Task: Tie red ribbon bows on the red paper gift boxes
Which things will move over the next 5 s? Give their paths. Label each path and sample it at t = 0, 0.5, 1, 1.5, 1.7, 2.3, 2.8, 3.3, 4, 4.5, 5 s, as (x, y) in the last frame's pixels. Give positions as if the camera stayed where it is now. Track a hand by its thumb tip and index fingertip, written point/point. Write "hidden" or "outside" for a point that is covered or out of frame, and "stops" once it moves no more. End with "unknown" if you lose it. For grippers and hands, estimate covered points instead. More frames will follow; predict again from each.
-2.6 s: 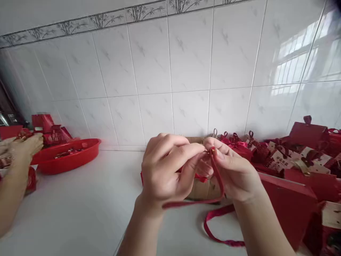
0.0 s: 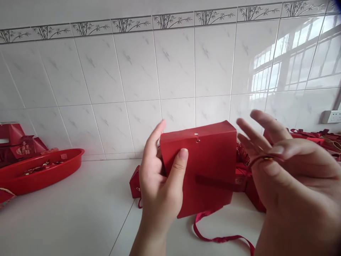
short red strap with gold stud: (245, 178) (208, 171) (198, 175) (198, 176) (199, 176) (206, 178) (211, 152) (176, 150) (194, 182) (193, 176) (196, 183)
plain red paper gift box: (200, 169) (202, 174) (202, 175) (201, 176) (201, 175) (207, 173) (220, 156) (211, 173) (223, 176) stops
left hand: (188, 151)/(165, 121) (190, 151)/(183, 147) (192, 152)/(182, 153) (190, 152)/(182, 154) (189, 152)/(182, 154) (193, 160)/(190, 157) (217, 168)/(208, 154) (160, 146)/(163, 147) (194, 172)/(202, 166) (199, 161)/(204, 162) (199, 172)/(205, 167)
right hand: (249, 160)/(270, 160) (213, 152)/(223, 156) (201, 158)/(207, 158) (201, 158)/(207, 158) (202, 158)/(207, 156) (208, 156)/(236, 114) (229, 137)/(243, 142) (209, 159)/(223, 157) (207, 179)/(219, 177) (206, 181)/(220, 178) (208, 181)/(222, 180)

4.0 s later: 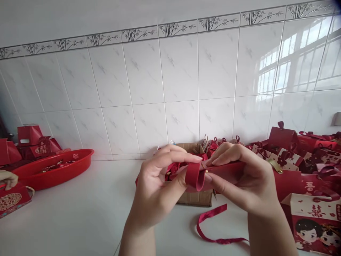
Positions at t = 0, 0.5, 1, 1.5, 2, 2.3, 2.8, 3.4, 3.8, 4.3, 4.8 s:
short red strap with gold stud: (195, 178) (194, 172) (196, 178) (197, 183) (190, 184) (199, 191) (201, 191) (202, 196) (200, 192) (198, 178) (194, 175)
plain red paper gift box: (221, 173) (221, 173) (221, 172) (219, 173) (212, 168) (210, 167) (209, 167) (210, 169) (211, 171) (214, 170) (212, 167)
left hand: (195, 168)/(202, 163) (200, 159)/(204, 159) (199, 168)/(204, 164) (191, 172)/(202, 166) (191, 157)/(193, 161) (199, 166)/(199, 172) (200, 166)/(201, 170) (199, 169)/(198, 176) (197, 165)/(196, 175) (195, 157)/(194, 167) (194, 155)/(191, 167)
right hand: (207, 176)/(217, 174) (206, 177)/(218, 174) (207, 177)/(220, 176) (206, 175)/(218, 174) (206, 177)/(219, 186) (209, 177)/(221, 186) (209, 176)/(221, 182) (209, 179)/(220, 185) (205, 178)/(217, 182) (203, 169)/(217, 171) (199, 168)/(214, 171)

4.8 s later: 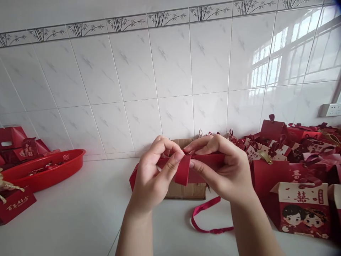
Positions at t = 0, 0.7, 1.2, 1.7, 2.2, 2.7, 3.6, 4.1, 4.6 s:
short red strap with gold stud: (183, 171) (183, 162) (198, 142) (230, 160) (235, 161) hidden hidden hidden hidden
plain red paper gift box: (200, 162) (194, 172) (200, 174) (234, 184) (238, 187) (229, 195) stops
left hand: (182, 151)/(180, 163) (183, 148)/(180, 157) (181, 144)/(176, 141) (175, 141)/(163, 132) (190, 152)/(182, 152) (182, 156)/(178, 160) (143, 156)/(140, 156) (144, 158)/(144, 157) unknown
right hand: (188, 163)/(202, 165) (188, 156)/(206, 152) (203, 146)/(206, 135) (229, 156)/(227, 155) (229, 154)/(225, 153) (197, 170)/(192, 173) stops

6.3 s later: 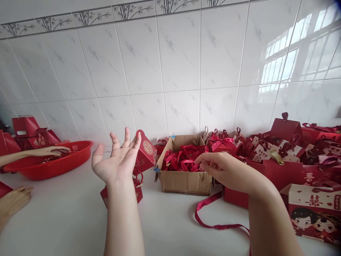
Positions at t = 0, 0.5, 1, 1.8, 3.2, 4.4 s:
red gift box with red cord handles: (143, 156) (150, 163) (184, 183) (195, 212) (202, 230) (202, 230)
long red satin ribbon: hidden hidden hidden hidden (197, 136) (258, 131)
left hand: (105, 144)/(111, 135) (114, 140)/(118, 137) (117, 138)/(131, 140) (118, 143)/(134, 135) (188, 147)/(189, 154) (189, 144)/(188, 164)
right hand: (203, 165)/(195, 166) (204, 155)/(199, 155) (182, 204)/(186, 134) (198, 220)/(183, 168) (200, 145)/(196, 144) (295, 123)/(298, 122)

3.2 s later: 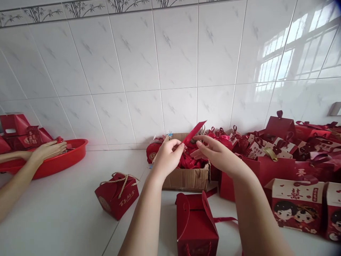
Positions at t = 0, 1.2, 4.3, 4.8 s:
long red satin ribbon: (193, 134) (252, 126) hidden hidden
left hand: (184, 144)/(185, 152) (184, 141)/(183, 161) (197, 201)/(198, 188) (197, 196)/(196, 188)
right hand: (196, 142)/(192, 141) (287, 119)/(291, 118) unknown

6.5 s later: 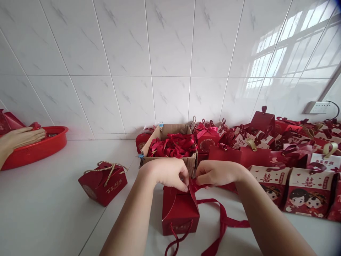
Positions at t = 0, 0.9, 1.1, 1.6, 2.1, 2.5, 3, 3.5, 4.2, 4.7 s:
red gift box with red cord handles: (180, 208) (183, 207) (190, 200) stops
long red satin ribbon: (237, 223) (219, 198) (219, 194) (219, 190) (219, 190) (219, 188) (220, 190) (219, 190) (214, 185) (204, 184)
left hand: (186, 191)/(186, 191) (184, 147)/(181, 154) (175, 138)/(173, 146) (190, 164)/(188, 172) (186, 191)/(175, 193) (181, 187)/(175, 192) (174, 183)/(169, 189) (177, 179)/(171, 184) (174, 146)/(172, 153) (161, 127)/(163, 132)
right hand: (201, 183)/(209, 187) (194, 202)/(194, 191) (203, 193)/(203, 183) (198, 164)/(196, 169) (193, 167)/(199, 173) (200, 149)/(202, 156) (184, 175)/(190, 180) (181, 175)/(184, 180) (195, 164)/(194, 168) (209, 193)/(211, 187)

